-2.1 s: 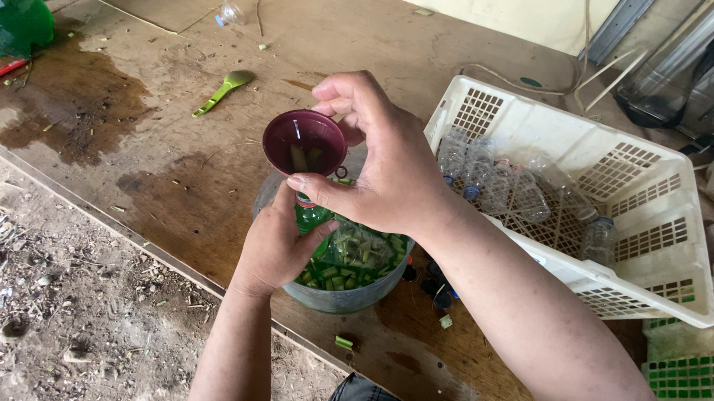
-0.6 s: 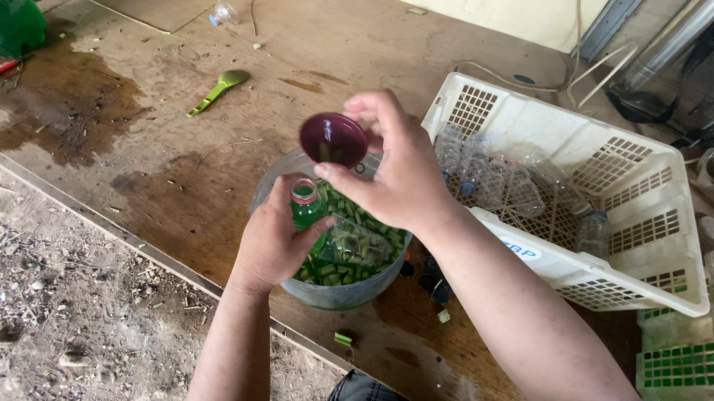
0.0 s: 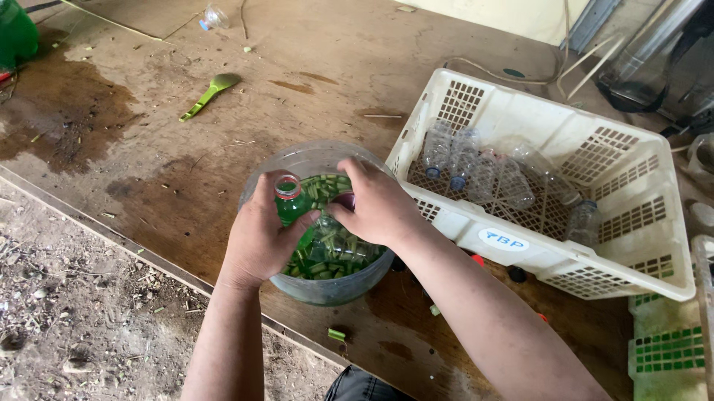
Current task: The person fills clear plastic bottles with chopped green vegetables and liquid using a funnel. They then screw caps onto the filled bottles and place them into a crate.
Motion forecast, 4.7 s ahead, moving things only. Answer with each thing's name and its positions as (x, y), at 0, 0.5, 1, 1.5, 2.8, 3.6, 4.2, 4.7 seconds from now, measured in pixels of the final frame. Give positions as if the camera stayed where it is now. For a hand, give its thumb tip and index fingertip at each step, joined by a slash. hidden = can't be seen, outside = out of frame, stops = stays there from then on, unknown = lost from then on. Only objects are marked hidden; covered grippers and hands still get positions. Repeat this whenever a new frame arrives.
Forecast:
bottle of green liquid: (292, 205) (291, 206) (300, 202) (436, 262) (495, 324) (473, 306) (448, 294) (490, 304)
orange bottle cap: hidden hidden hidden (527, 298) (527, 298) (526, 288) (509, 273) (527, 293)
left hand: (318, 214)/(289, 175) (317, 215)/(292, 178) (329, 206)/(304, 163) (461, 280)/(450, 222) (512, 343)/(510, 306) (491, 323)/(487, 287) (464, 310)/(458, 273) (505, 318)/(504, 285)
right hand: (332, 210)/(344, 168) (371, 190)/(380, 171) (464, 212)/(480, 181) (566, 260)/(587, 230) (554, 341)/(577, 314) (522, 293)/(525, 281) (508, 282)/(510, 270) (535, 311)/(542, 292)

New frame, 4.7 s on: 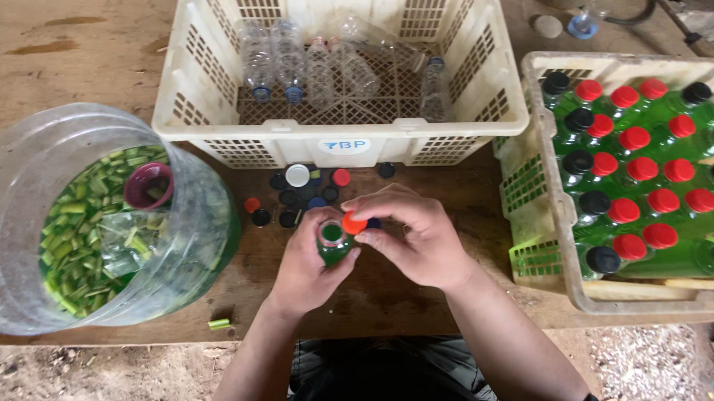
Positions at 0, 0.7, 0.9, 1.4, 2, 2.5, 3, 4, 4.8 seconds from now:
bottle of green liquid: (334, 244) (305, 254) (289, 265) (307, 255) (383, 258) (405, 265) (416, 300) (551, 274) outside
orange bottle cap: (354, 223) (387, 194) (384, 194) (378, 195) stops
red bottle cap: (340, 177) (340, 177) (340, 178) (355, 183) (393, 247) (421, 255) (446, 300) (590, 277) outside
left hand: (356, 250)/(340, 218) (330, 259)/(311, 231) (315, 270)/(295, 242) (329, 261)/(312, 230) (404, 263)/(398, 225) (428, 279)/(422, 228) (440, 331)/(445, 306) (564, 288)/(576, 252) outside
right hand: (363, 240)/(359, 220) (382, 200)/(385, 188) (351, 196)/(346, 173) (356, 196)/(355, 177) (401, 260)/(384, 239) (417, 278)/(426, 244) (443, 330)/(427, 287) (571, 305)/(613, 253) outside

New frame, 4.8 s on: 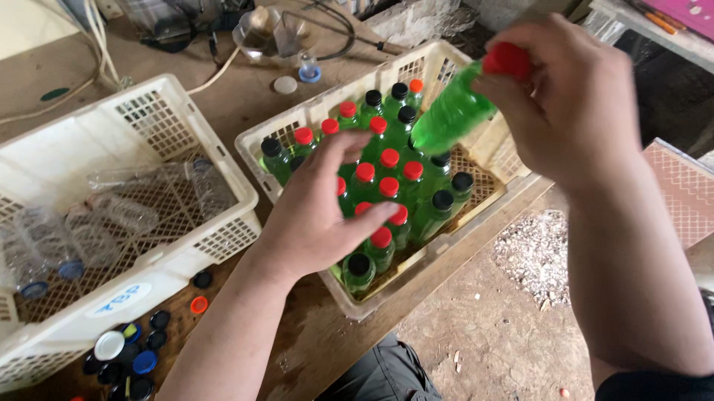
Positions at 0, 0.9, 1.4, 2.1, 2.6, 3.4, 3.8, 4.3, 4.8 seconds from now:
bottle of green liquid: (455, 109) (413, 121) (411, 115) hidden hidden (428, 119) stops
red bottle cap: (507, 61) (418, 100) (413, 96) (420, 102) (427, 107) stops
empty clear bottle with orange neck ring: (127, 213) (127, 213) (127, 213) (127, 213) (127, 213) (143, 205) (123, 183) (65, 216) (43, 212)
left hand: (399, 208)/(372, 132) (385, 122)/(371, 86) (376, 134)/(361, 94) (239, 197)/(208, 153) (90, 228)/(57, 211) (107, 232)/(91, 227) (108, 223)/(90, 220) (85, 206)/(32, 195) (74, 217)/(11, 202)
right hand: (481, 80)/(505, 59) (423, 107)/(417, 100) (415, 111)/(421, 84) (363, 101)/(368, 66) (188, 189)/(180, 157) (165, 231)/(159, 216) (160, 202)/(170, 190) (119, 221)/(117, 217) (41, 185)/(66, 179)

